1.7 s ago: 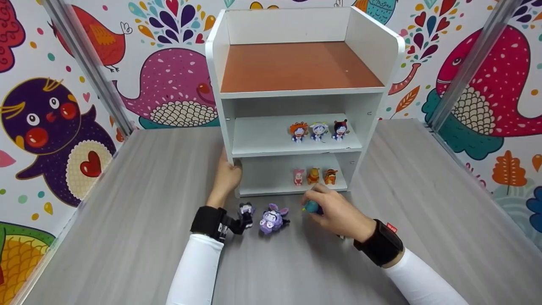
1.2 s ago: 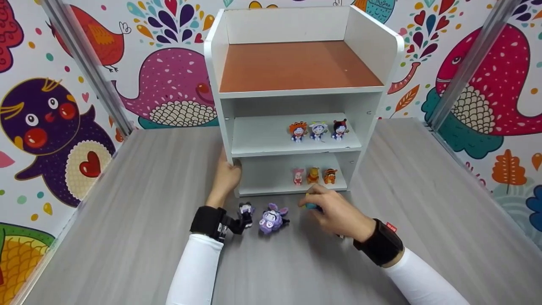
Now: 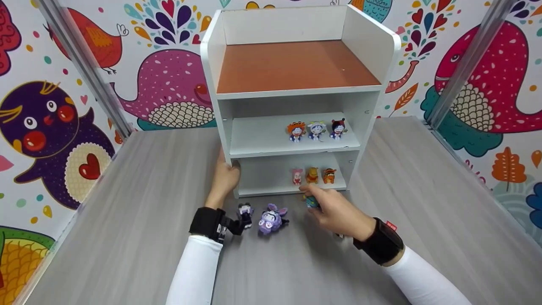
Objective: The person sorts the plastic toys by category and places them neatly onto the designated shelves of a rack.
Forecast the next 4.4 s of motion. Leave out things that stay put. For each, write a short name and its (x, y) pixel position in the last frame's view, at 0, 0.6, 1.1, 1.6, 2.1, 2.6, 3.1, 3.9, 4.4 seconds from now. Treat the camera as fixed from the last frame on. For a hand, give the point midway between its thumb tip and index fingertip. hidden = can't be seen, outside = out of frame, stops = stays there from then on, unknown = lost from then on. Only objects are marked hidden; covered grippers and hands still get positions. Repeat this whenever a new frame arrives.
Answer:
small blue and white figurine with teal hat: (311, 202) (311, 203) (309, 203) (307, 198) (301, 161) (286, 136) (278, 131) (274, 134) (274, 133)
right hand: (304, 205) (304, 208) (303, 208) (303, 198) (299, 162) (285, 138) (276, 132) stops

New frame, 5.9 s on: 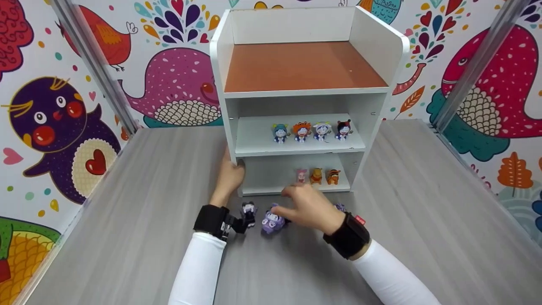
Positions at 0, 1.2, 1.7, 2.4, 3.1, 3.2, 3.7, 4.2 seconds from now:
large purple bunny-eared figurine: (273, 221) (273, 221) (277, 213) (280, 213) (282, 210) (280, 209) (283, 206) (287, 202)
right hand: (277, 209) (268, 228) (272, 221) (271, 211) (275, 200) (275, 202) (277, 207) (281, 207)

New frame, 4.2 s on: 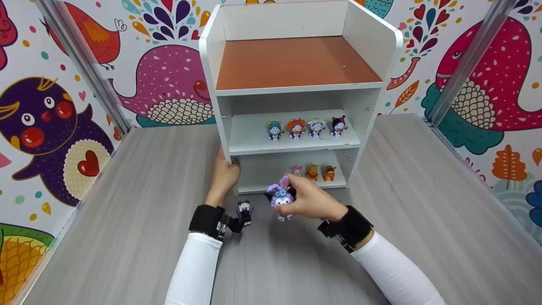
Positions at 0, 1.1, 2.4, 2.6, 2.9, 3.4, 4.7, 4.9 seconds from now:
large purple bunny-eared figurine: (282, 200) (326, 115) (353, 51) stops
right hand: (277, 205) (330, 124) (358, 46) (360, 46) (360, 47) (361, 47) stops

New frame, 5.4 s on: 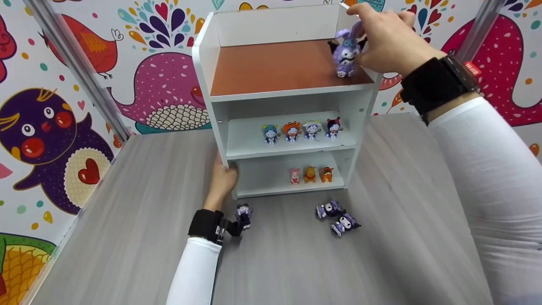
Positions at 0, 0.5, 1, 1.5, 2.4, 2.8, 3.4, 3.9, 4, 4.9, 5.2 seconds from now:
small dark figurine with pointed purple ears: (244, 215) (244, 215) (244, 215) (242, 212) hidden hidden (265, 210) (267, 198) (268, 197) (270, 190) (271, 189)
right hand: (356, 37) (372, 33) (277, 192) (245, 221) (258, 226) (262, 223) (261, 216) (266, 207) (266, 206) (265, 197) (266, 198)

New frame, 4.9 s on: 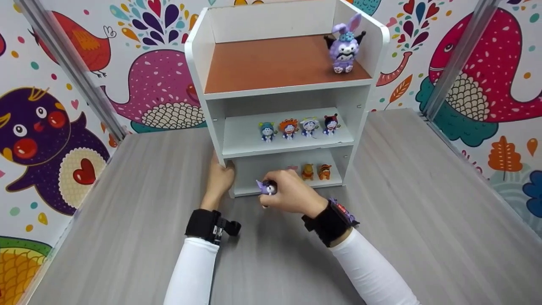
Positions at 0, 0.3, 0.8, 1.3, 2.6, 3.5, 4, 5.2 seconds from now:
small dark figurine with pointed purple ears: (268, 188) (268, 188) (271, 184) (271, 182) (292, 166) (321, 115) (327, 68) (308, 64)
right hand: (263, 196) (263, 196) (263, 192) (267, 188) (288, 171) (325, 122) (329, 75) (309, 68)

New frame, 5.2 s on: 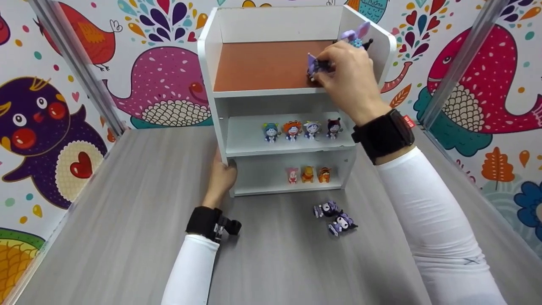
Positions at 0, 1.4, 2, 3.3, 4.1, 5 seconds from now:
small black-hooded figurine in purple dress: (327, 209) (327, 209) (327, 209) (322, 209) (318, 199) (316, 196)
right hand: (317, 71) (339, 83) (341, 175) (327, 218) (314, 206) (311, 201)

